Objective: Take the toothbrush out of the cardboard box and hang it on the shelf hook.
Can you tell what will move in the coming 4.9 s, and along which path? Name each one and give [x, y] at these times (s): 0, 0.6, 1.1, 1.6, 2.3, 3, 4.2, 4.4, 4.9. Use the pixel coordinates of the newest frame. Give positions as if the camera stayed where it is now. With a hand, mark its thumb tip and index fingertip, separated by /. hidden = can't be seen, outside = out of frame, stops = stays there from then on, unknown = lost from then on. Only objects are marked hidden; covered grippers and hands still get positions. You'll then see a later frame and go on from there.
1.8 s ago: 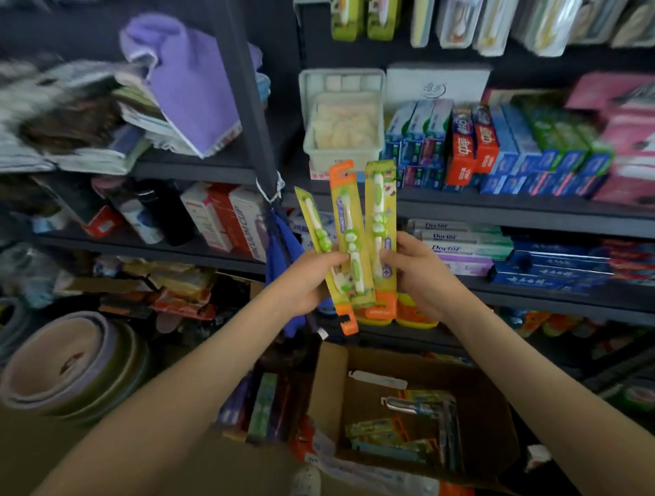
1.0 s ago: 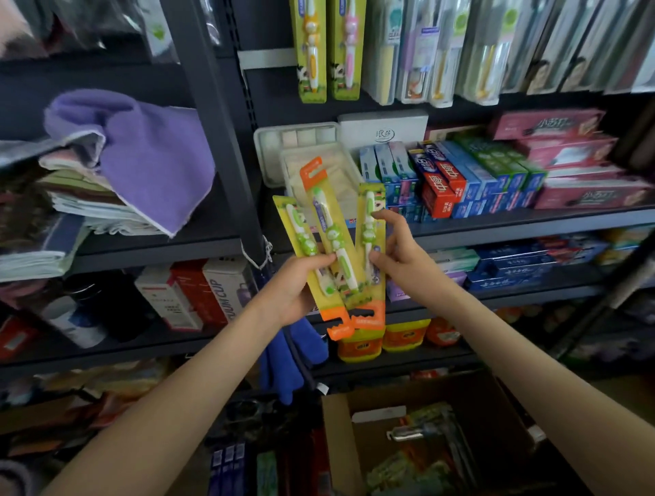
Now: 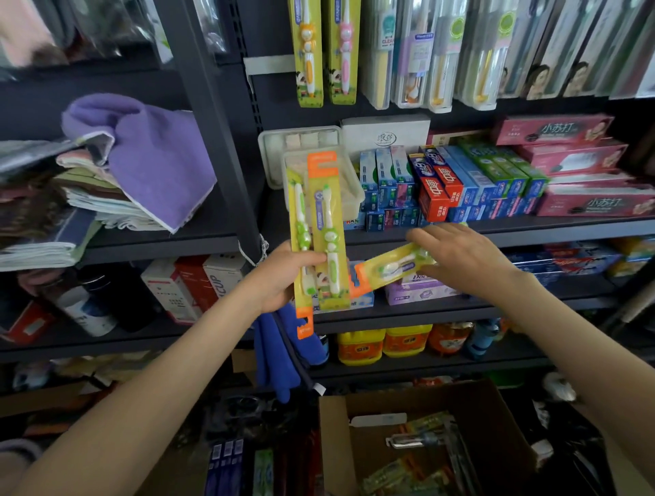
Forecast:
green toothbrush in yellow pack: [394, 266] [347, 81] [310, 0] [307, 9] [302, 4] stops
green toothbrush in yellow pack: [329, 230] [255, 55] outside outside [295, 37] [350, 1] [344, 12] stops
green toothbrush in yellow pack: [302, 251] [227, 82] outside [150, 6] [269, 62] [232, 32] [307, 111] [311, 52] [284, 56]
left hand: [326, 259]/[334, 246] [262, 97]/[261, 75] outside [198, 17]/outside [283, 99]/[287, 93] [265, 41]/[257, 42] [305, 120]/[292, 72] [293, 68]/[211, 5] [297, 53]/[291, 48]
right hand: [416, 270]/[410, 235] [336, 105]/[364, 76] [295, 11]/[327, 7] [287, 22]/[321, 25] [271, 19]/outside outside [331, 116]/[322, 83] [345, 97]/[340, 112] [286, 121]/[302, 48]

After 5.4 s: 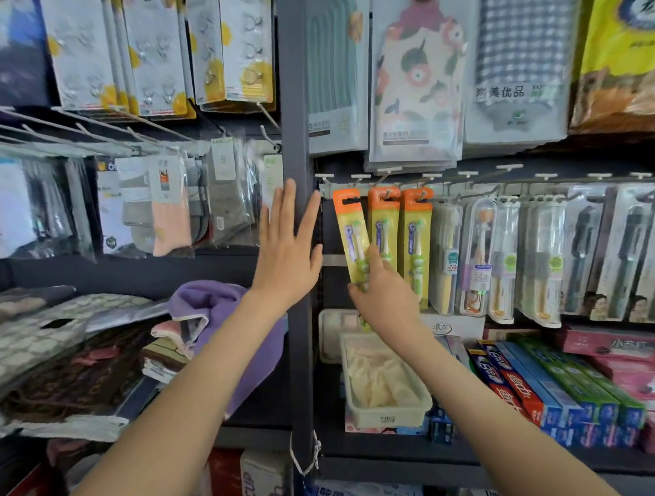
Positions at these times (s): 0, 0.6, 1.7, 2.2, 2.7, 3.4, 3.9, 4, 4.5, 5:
green toothbrush in yellow pack: [355, 251] [355, 241] hidden hidden hidden hidden hidden [354, 275] stops
yellow toothbrush pack with blue back: hidden hidden hidden hidden hidden outside outside outside [378, 455] [401, 440]
green toothbrush in yellow pack: hidden hidden hidden hidden hidden outside outside outside [361, 488] [375, 461]
pink toothbrush in blue-backed pack: hidden hidden hidden hidden hidden outside outside outside [357, 463] [365, 432]
left hand: [312, 245]/[309, 192] [312, 236]/[312, 193] outside outside outside outside outside outside outside [396, 482]/[390, 447]
right hand: [353, 278]/[375, 238] [342, 261]/[371, 237] outside outside outside outside outside outside [346, 485]/[372, 449] [387, 455]/[377, 427]

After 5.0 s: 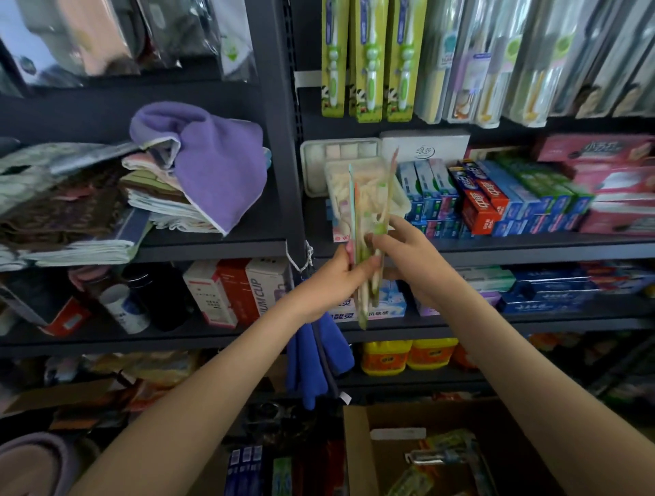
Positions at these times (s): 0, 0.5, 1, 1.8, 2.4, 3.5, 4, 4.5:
yellow toothbrush pack with blue back: [384, 225] [416, 155] [384, 64] [340, 27] hidden hidden hidden hidden
green toothbrush in yellow pack: [361, 245] [340, 163] [282, 0] outside outside [331, 14] outside outside
pink toothbrush in blue-backed pack: [352, 225] [309, 136] [237, 1] outside outside outside outside [344, 12]
left hand: [378, 254]/[374, 236] [347, 187]/[356, 173] [296, 69]/[298, 44] [278, 17]/outside [338, 39]/[336, 8] outside [291, 21]/[297, 19] [357, 58]/[334, 43]
right hand: [372, 236]/[363, 219] [392, 162]/[395, 151] [367, 59]/[404, 44] [328, 24]/[351, 19] outside [343, 12]/[349, 16] outside outside

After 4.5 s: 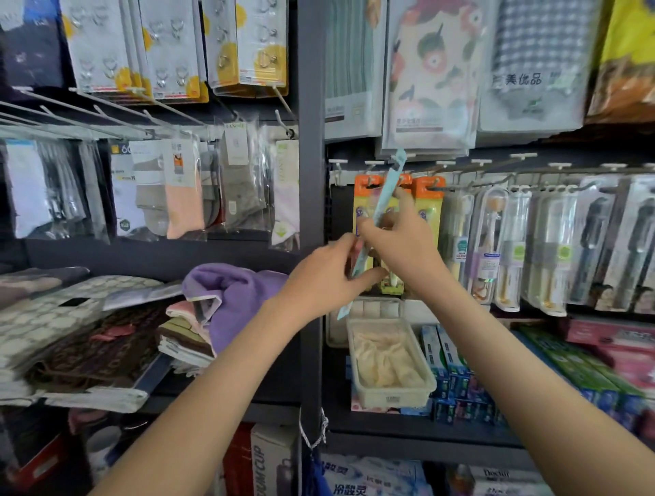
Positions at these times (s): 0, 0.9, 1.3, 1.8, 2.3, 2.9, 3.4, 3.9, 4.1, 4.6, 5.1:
pink toothbrush in blue-backed pack: [374, 227] [377, 244] [364, 234] [350, 229] [360, 253] stops
orange toothbrush in yellow pack: hidden hidden hidden hidden outside outside outside outside outside outside [390, 377]
green toothbrush in yellow pack: hidden hidden hidden hidden outside outside outside outside outside outside [345, 364]
left hand: [384, 267]/[365, 250] [333, 242]/[329, 198] [325, 233]/[330, 191] [328, 236]/[329, 196] outside outside outside outside outside outside [354, 381]/[347, 370]
right hand: [360, 216]/[375, 199] [360, 240]/[381, 210] [356, 224]/[385, 190] [356, 242]/[382, 212] outside/[479, 473] outside outside outside outside outside [383, 373]/[374, 364]

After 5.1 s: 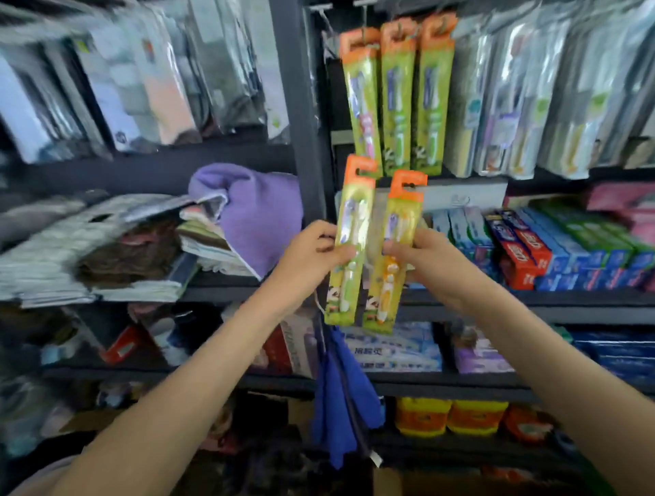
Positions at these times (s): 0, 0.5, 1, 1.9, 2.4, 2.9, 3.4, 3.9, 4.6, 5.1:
pink toothbrush in blue-backed pack: [363, 102] [363, 102] [363, 102] [363, 102] [358, 90] [358, 91] [353, 125] stops
orange toothbrush in yellow pack: [394, 252] [385, 123] [363, 114] [323, 83] [295, 73] [296, 72] [298, 67] [347, 58] [367, 91] [368, 108]
green toothbrush in yellow pack: [349, 241] [294, 86] [296, 88] [297, 75] [266, 68] [265, 66] [266, 65] [324, 64] [294, 56] [292, 57]
left hand: [354, 250]/[347, 241] [298, 98]/[290, 83] [298, 98]/[294, 88] [339, 102]/[307, 76] [310, 90]/[279, 67] [309, 91]/[281, 66] [313, 91]/[283, 71] [353, 97]/[336, 61] [318, 87]/[304, 56] [315, 91]/[303, 57]
right hand: [382, 242]/[374, 236] [367, 87]/[381, 69] [352, 89]/[367, 75] [319, 62]/[329, 88] [347, 108]/[383, 79] [350, 100]/[374, 91] [341, 69]/[355, 57] [326, 53]/[348, 27] [357, 97]/[385, 77] [350, 92]/[383, 79]

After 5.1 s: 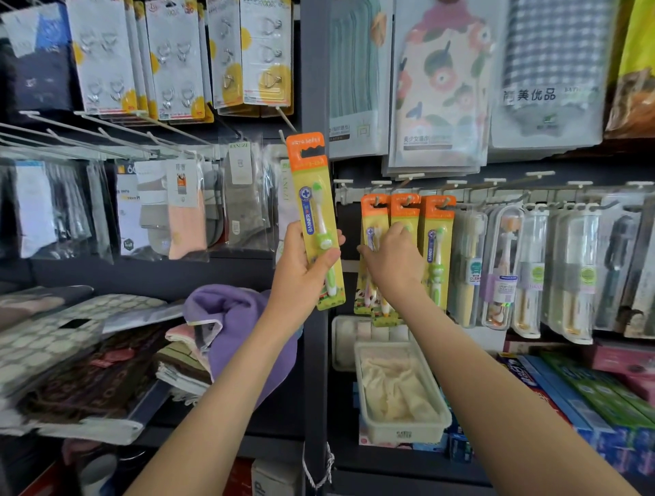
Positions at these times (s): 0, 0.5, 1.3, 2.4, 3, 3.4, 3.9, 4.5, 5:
orange toothbrush in yellow pack: [378, 258] [375, 254] [350, 255] [350, 255] hidden hidden hidden hidden hidden
green toothbrush in yellow pack: [316, 221] [317, 221] [390, 264] [373, 257] [374, 258] hidden hidden hidden hidden
left hand: [333, 248]/[326, 223] [333, 250]/[326, 226] [346, 254]/[337, 205] [336, 258]/[340, 228] [400, 455]/[395, 409] outside outside outside outside
right hand: [361, 242]/[392, 234] [364, 241]/[394, 241] [374, 254]/[394, 228] [363, 242]/[391, 232] [407, 412]/[421, 373] outside outside outside outside

